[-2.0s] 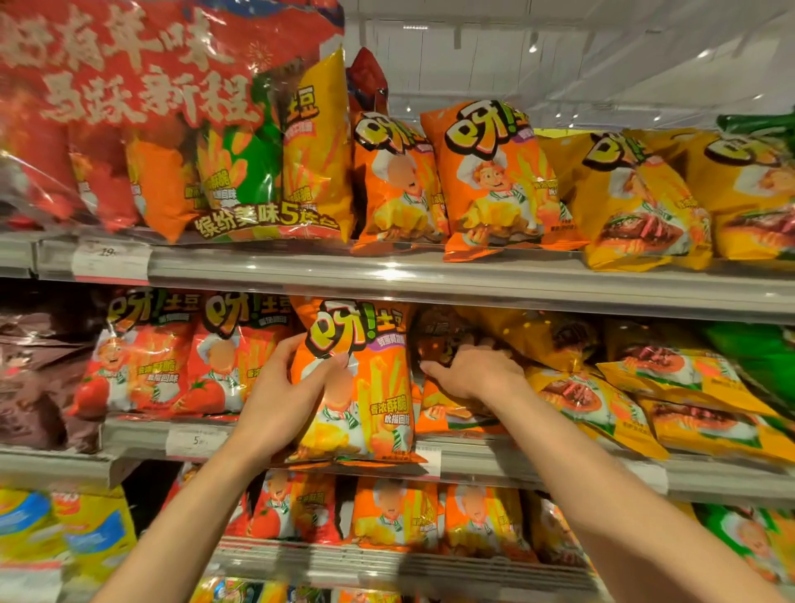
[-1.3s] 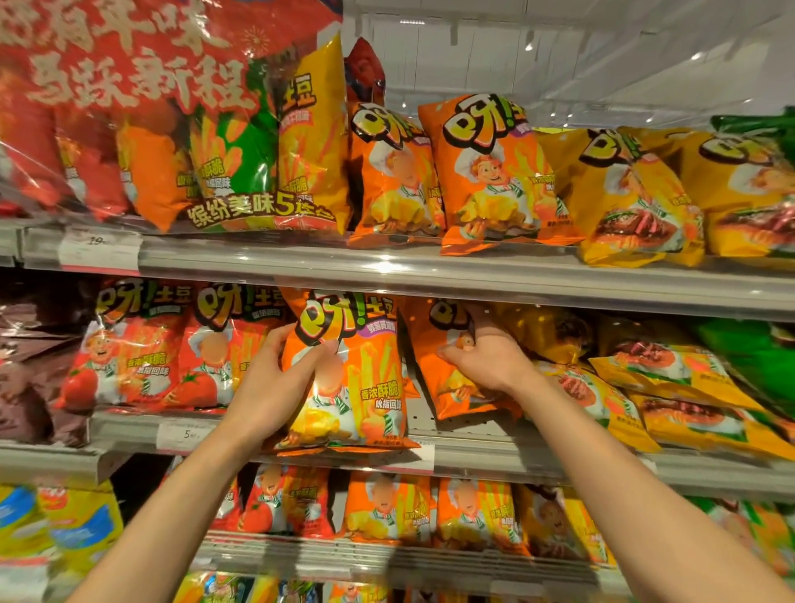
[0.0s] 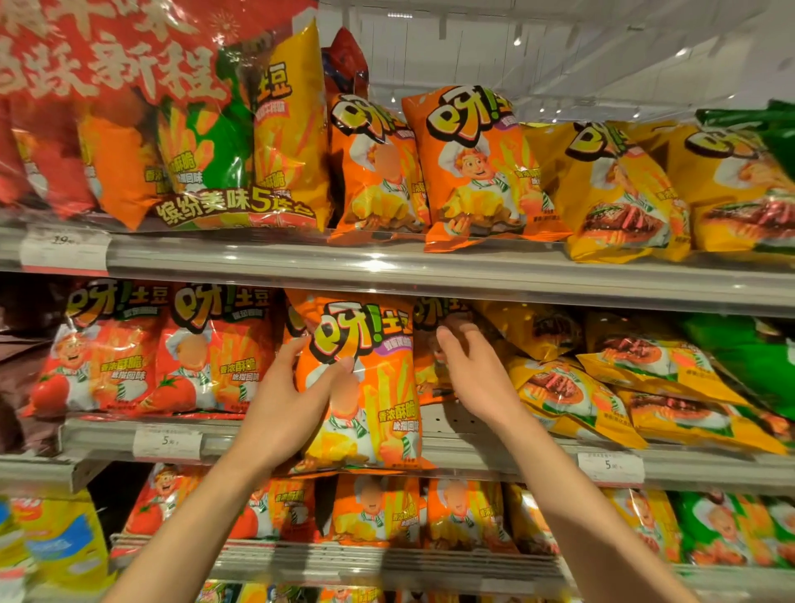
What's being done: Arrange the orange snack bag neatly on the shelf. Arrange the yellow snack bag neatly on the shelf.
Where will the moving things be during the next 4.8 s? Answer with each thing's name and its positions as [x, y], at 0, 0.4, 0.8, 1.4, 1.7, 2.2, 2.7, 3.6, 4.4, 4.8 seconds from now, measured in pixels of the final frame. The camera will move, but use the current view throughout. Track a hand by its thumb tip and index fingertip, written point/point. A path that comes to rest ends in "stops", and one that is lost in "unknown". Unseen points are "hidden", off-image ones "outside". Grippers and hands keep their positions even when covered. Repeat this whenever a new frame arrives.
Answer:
orange snack bag: [358, 385] [418, 368] [420, 372] [421, 372] [415, 368] stops
orange snack bag: [442, 351] hidden hidden hidden [478, 354] [478, 354] [478, 354] [478, 354] hidden hidden
yellow snack bag: [534, 329] [534, 329] [534, 329] [534, 329] [534, 329] [534, 329] [534, 329] [550, 334] [532, 365] [529, 397]
left hand: [347, 358]/[323, 335] [379, 349]/[364, 325] [346, 382]/[333, 349] [339, 382]/[331, 353] [329, 388]/[330, 368] [405, 471]/[398, 461] [563, 412]/[551, 397] [566, 320]/[520, 328] [526, 372]/[509, 335] [540, 359]/[466, 325]
right hand: [442, 327]/[451, 318] [440, 334]/[463, 322] [416, 361]/[451, 318] [410, 362]/[447, 320] [442, 400]/[454, 373] [536, 491]/[530, 482] [677, 427]/[655, 430] [639, 378]/[632, 364] [595, 330]/[592, 314] [592, 382]/[587, 342]

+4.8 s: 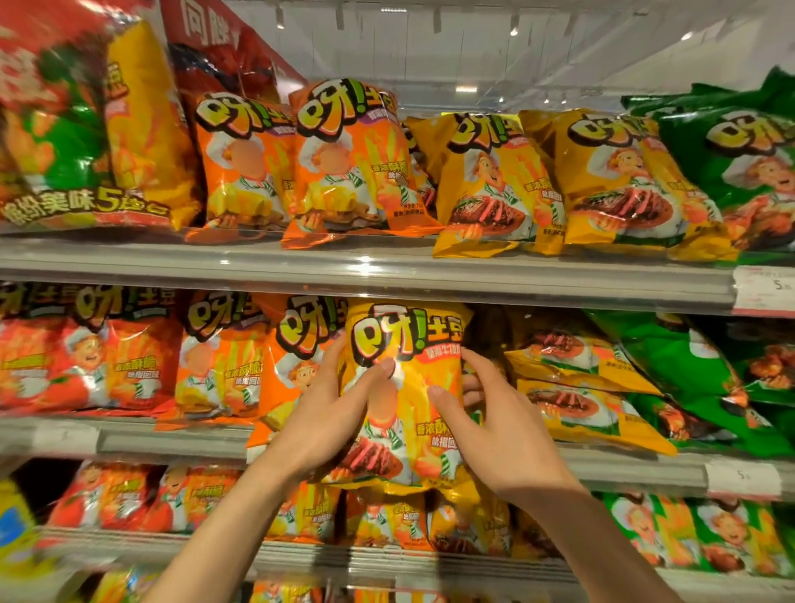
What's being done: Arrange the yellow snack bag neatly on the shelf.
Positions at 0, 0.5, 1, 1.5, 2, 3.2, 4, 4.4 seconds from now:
yellow snack bag: [404, 395] [342, 399] [327, 396] [331, 397] [345, 398] [421, 378] [439, 363] [433, 370]
yellow snack bag: hidden [445, 389] [440, 377] [451, 359] [454, 352] hidden hidden [483, 364]
left hand: [387, 357]/[345, 322] [327, 358]/[284, 323] [303, 355]/[268, 322] [306, 356]/[278, 324] [322, 359]/[294, 325] [409, 347]/[372, 317] [416, 381]/[399, 337] [399, 433]/[398, 415]
right hand: [436, 380]/[455, 339] [414, 350]/[462, 348] [445, 357]/[463, 332] [445, 346]/[457, 325] [438, 344]/[467, 320] [439, 350]/[470, 333] [443, 367]/[484, 336] [485, 451]/[484, 437]

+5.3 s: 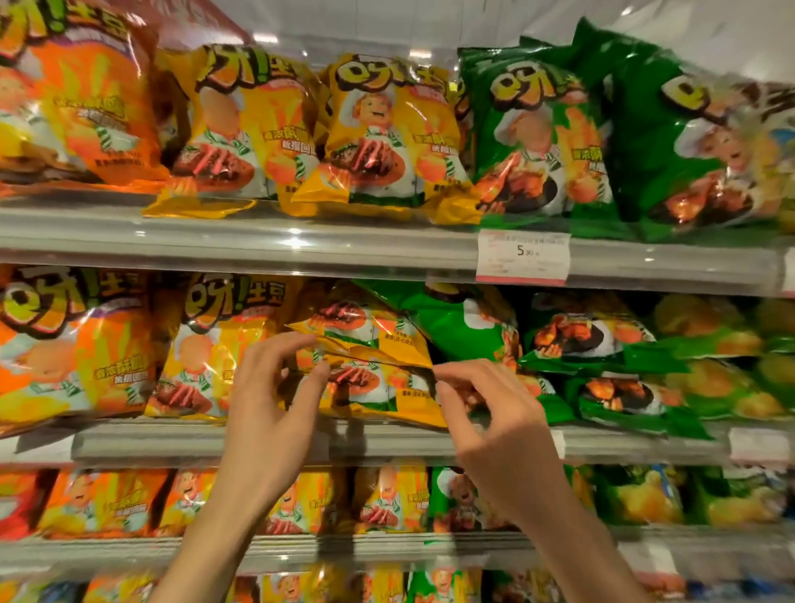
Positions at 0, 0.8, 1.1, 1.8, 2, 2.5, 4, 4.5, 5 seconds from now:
yellow snack bag: [363, 326] [371, 323] [370, 323] [378, 322] [376, 327] [368, 341] [203, 374] [201, 376] [213, 374]
yellow snack bag: [379, 392] [379, 392] [379, 392] [379, 392] [379, 392] [379, 392] [361, 365] [347, 361] [358, 333]
green snack bag: [457, 321] [473, 308] [503, 311] [524, 320] stops
left hand: [324, 366]/[320, 340] [358, 308]/[331, 298] [358, 308]/[330, 300] [341, 299]/[334, 297] [340, 304]/[333, 305] [272, 296]/[283, 299] [168, 338]/[163, 309] [164, 335]/[145, 301] [176, 340]/[170, 309]
right hand: [443, 389]/[437, 373] [497, 340]/[500, 288] [537, 346]/[526, 294] [427, 323]/[436, 330] [416, 306]/[426, 343] [403, 312]/[429, 318] [365, 341]/[400, 313] [348, 337]/[368, 309] [342, 330]/[381, 297]

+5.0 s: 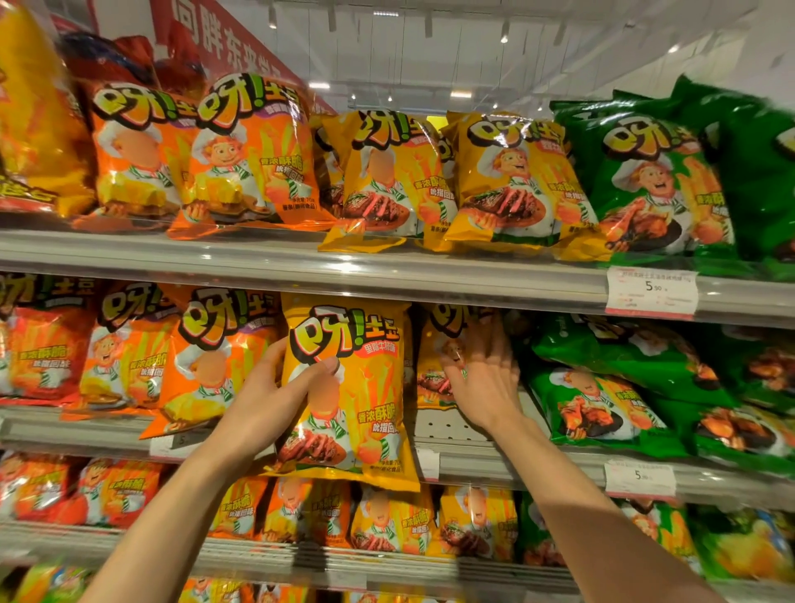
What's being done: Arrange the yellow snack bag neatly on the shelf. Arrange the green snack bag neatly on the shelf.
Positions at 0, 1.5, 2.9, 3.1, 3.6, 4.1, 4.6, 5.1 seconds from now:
yellow snack bag: [345, 389] [437, 367] [432, 372] stops
yellow snack bag: [457, 358] hidden [486, 351] stops
green snack bag: [621, 348] [621, 348] [621, 348] [621, 348] [621, 348] [620, 349] [609, 370] [620, 417]
left hand: [332, 357]/[315, 330] [370, 383]/[360, 354] [489, 484]/[492, 468] [571, 475]/[567, 457] [577, 367]/[543, 355] [547, 332]/[539, 323] [577, 345]/[538, 347] [580, 365]/[548, 358]
right hand: [444, 354]/[476, 325] [456, 353]/[488, 334] [630, 520]/[618, 499] [712, 511]/[700, 491] [770, 410]/[752, 392] [688, 389]/[690, 358] [661, 404]/[657, 376] [668, 386]/[651, 350]

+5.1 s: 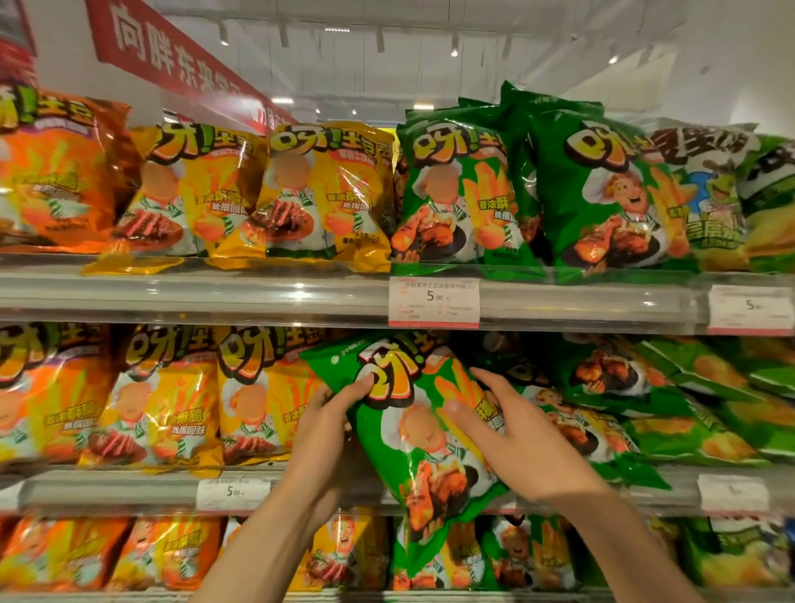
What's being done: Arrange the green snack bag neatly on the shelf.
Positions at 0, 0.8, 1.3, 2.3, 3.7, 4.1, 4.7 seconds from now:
green snack bag: [420, 433] [294, 437] [283, 432] [288, 442] [428, 391] [420, 392] [420, 392]
green snack bag: [434, 418] [432, 406] [427, 386] [426, 372] hidden hidden hidden
left hand: [378, 381]/[372, 372] [299, 412]/[247, 369] [271, 408]/[234, 369] [278, 426]/[237, 381] [410, 398]/[379, 350] [361, 433]/[352, 391] [349, 518]/[355, 503]
right hand: [449, 399]/[467, 358] [415, 374]/[461, 381] [410, 374]/[458, 351] [409, 376]/[444, 373] [442, 391]/[466, 370] [434, 449]/[461, 404] [520, 550]/[516, 530]

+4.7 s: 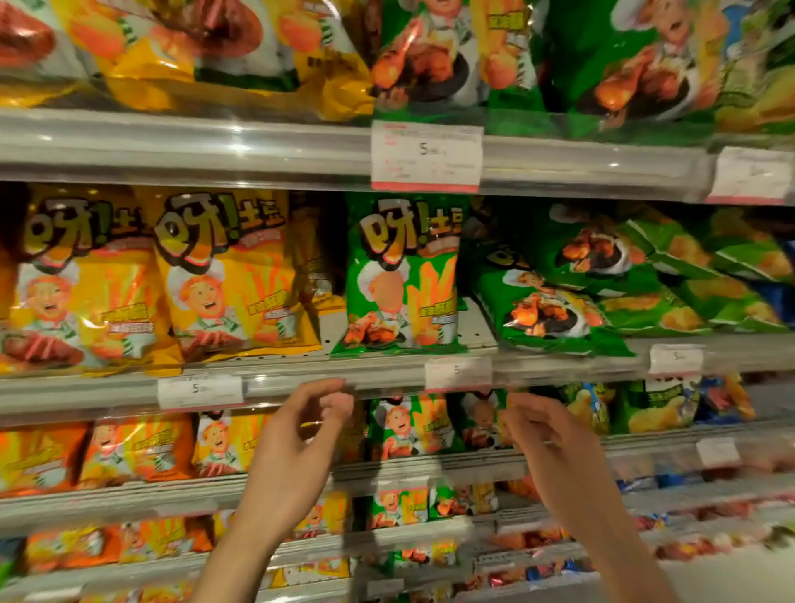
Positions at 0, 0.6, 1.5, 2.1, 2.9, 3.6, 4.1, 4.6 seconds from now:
green snack bag: [590, 249] [590, 249] [593, 255] [597, 311] [444, 321] [442, 316] [448, 314] [528, 306]
green snack bag: [544, 308] [544, 308] [544, 308] [539, 305] [533, 302] [517, 264] [507, 255] hidden
left hand: [345, 402]/[349, 388] [549, 328]/[535, 314] [595, 225]/[537, 207] [594, 258]/[531, 241] [433, 297]/[390, 250] [431, 288]/[380, 245] [436, 288]/[392, 246] [531, 282]/[482, 245]
right hand: [511, 415]/[506, 400] [689, 333]/[675, 323] [659, 228]/[638, 233] [684, 283]/[644, 254] [510, 276]/[552, 256] [491, 260]/[537, 212] [493, 268]/[539, 231] [568, 282]/[553, 258]

